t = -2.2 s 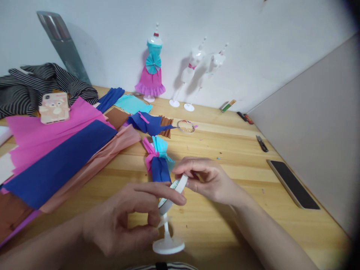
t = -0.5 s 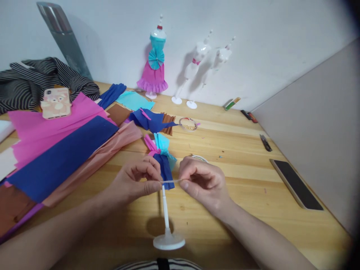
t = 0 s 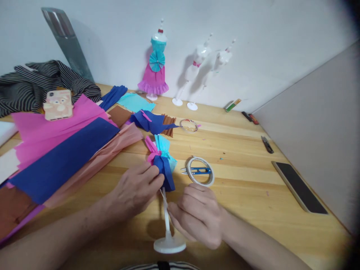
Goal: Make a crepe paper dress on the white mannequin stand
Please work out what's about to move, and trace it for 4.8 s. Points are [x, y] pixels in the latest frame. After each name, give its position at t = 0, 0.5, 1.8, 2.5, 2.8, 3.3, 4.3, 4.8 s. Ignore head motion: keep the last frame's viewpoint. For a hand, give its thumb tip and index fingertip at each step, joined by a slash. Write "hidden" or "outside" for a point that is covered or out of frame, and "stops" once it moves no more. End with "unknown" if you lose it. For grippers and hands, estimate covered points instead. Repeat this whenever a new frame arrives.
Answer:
white mannequin stand with blue, cyan and pink paper dress: [165, 183] [165, 183] [164, 182] [162, 181] [162, 182] [160, 181] stops
thin strip of tape: [164, 197] [166, 193] [169, 174] [167, 171] [167, 171] [166, 173] [164, 181] [170, 171]
right hand: [171, 205]/[180, 221] [177, 201]/[174, 210] [177, 177]/[178, 182] [175, 172]/[176, 178] [174, 175]/[176, 180] [173, 176]/[175, 182] [173, 181]/[176, 187] [179, 170]/[184, 175]

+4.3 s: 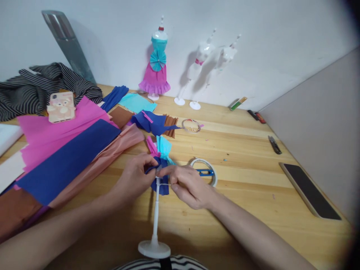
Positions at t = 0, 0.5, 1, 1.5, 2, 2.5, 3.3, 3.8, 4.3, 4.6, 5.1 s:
thin strip of tape: [164, 184] [171, 174] [170, 163] [166, 169] [165, 171] hidden hidden hidden hidden hidden hidden
left hand: [154, 169]/[156, 171] [155, 168]/[156, 170] [154, 169]/[153, 173] [156, 170]/[158, 167] [159, 167]/[167, 164] [161, 167]/[165, 174] [161, 166]/[162, 174] [161, 166]/[164, 173] stops
right hand: [173, 184]/[176, 192] [179, 174]/[184, 179] [177, 168]/[178, 175] [173, 173]/[172, 182] [172, 175]/[171, 182] [170, 175]/[170, 182] [168, 181]/[168, 185] [174, 183]/[169, 180] [171, 184]/[163, 184] [166, 197]/[167, 191] [172, 183]/[174, 190]

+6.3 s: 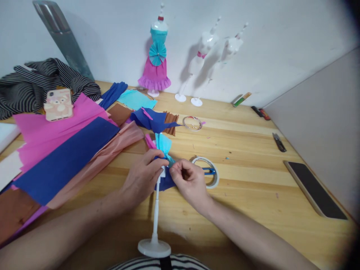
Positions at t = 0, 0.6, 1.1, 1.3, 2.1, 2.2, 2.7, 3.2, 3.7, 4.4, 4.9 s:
left hand: [161, 166]/[168, 166] [159, 167]/[170, 163] [158, 167]/[159, 161] [156, 164]/[153, 170] [154, 166]/[151, 173] [154, 166]/[151, 173] [154, 165]/[151, 173] [152, 166]/[146, 171] [153, 167]/[146, 173] [153, 168]/[147, 174] [154, 166]/[150, 172]
right hand: [172, 169]/[175, 177] [173, 167]/[176, 174] [173, 166]/[176, 174] [175, 165]/[176, 175] [183, 162]/[184, 170] [182, 163]/[183, 171] [175, 179]/[175, 175] [178, 170]/[174, 176] [174, 168]/[177, 175] [171, 161]/[168, 165] [169, 161]/[157, 167]

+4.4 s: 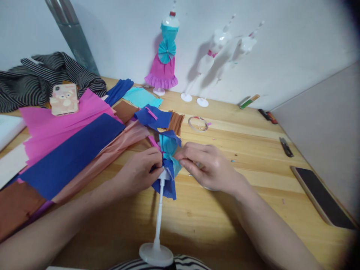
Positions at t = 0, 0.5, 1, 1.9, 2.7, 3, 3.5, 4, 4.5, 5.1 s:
left hand: [159, 168]/[154, 173] [160, 166]/[156, 171] [159, 165]/[155, 172] [161, 161]/[160, 169] [159, 160]/[157, 167] [159, 159]/[157, 166] [162, 158]/[159, 164] stops
right hand: [179, 161]/[176, 165] [176, 161]/[163, 166] [179, 160]/[173, 166] [177, 160]/[166, 165] [175, 162]/[170, 167] [174, 162]/[169, 166] [174, 161]/[169, 167] [171, 159]/[171, 166] [169, 156]/[167, 161] [165, 155]/[171, 158]

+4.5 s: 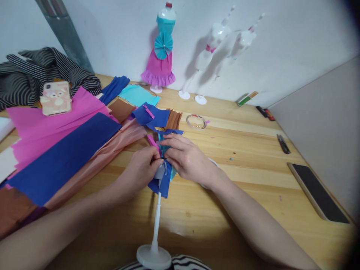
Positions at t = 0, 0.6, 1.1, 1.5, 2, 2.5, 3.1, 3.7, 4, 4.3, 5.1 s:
left hand: [159, 160]/[155, 164] [161, 160]/[156, 165] [160, 158]/[155, 164] [159, 156]/[154, 163] [161, 152]/[156, 161] [161, 166]/[152, 171] [157, 173]/[156, 176] [158, 174]/[157, 176] [157, 175]/[157, 177] [160, 176]/[159, 180] [156, 176]/[156, 178]
right hand: [166, 157]/[165, 162] [163, 155]/[169, 158] [173, 160]/[167, 168] [174, 162]/[167, 170] [173, 160]/[166, 168] [172, 162]/[165, 166] [167, 169]/[166, 170] [170, 165]/[165, 171] [167, 169]/[168, 171] [163, 171]/[165, 169] [167, 170]/[168, 169]

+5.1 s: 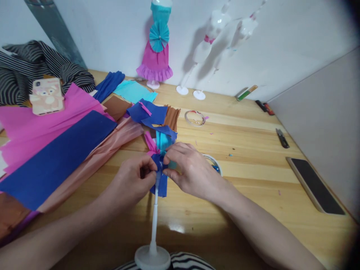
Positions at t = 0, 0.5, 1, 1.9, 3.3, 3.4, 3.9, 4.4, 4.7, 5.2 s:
left hand: [154, 175]/[154, 177] [156, 177]/[157, 184] [158, 180]/[158, 187] [151, 167]/[161, 167] [149, 181]/[148, 191] [149, 181]/[148, 189] [154, 179]/[153, 188] [157, 182]/[155, 193] [155, 180]/[154, 191] [154, 183]/[154, 192]
right hand: [165, 169]/[166, 168] [166, 171]/[164, 169] [175, 165]/[163, 164] [173, 162]/[160, 166] [170, 163]/[160, 166] [170, 163]/[161, 167] [170, 163]/[161, 167] [170, 164]/[163, 171] [171, 165]/[164, 169] [172, 172]/[166, 180]

